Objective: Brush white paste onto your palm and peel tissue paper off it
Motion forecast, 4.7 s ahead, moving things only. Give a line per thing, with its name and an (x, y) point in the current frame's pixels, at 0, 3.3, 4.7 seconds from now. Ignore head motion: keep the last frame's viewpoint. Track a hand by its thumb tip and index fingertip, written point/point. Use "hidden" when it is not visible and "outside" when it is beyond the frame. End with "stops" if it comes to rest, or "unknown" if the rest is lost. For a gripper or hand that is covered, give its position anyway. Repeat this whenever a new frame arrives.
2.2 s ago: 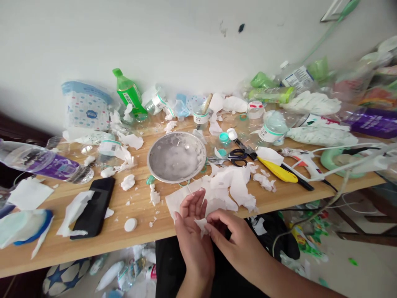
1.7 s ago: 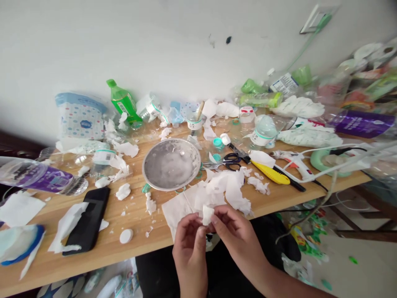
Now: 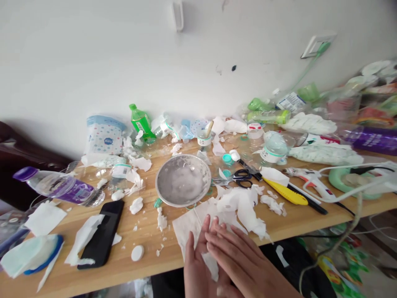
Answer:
small white tissue piece: (211, 265) (123, 188) (124, 186)
right hand: (223, 272)/(207, 248) (258, 274)/(245, 268) (257, 272)/(245, 270)

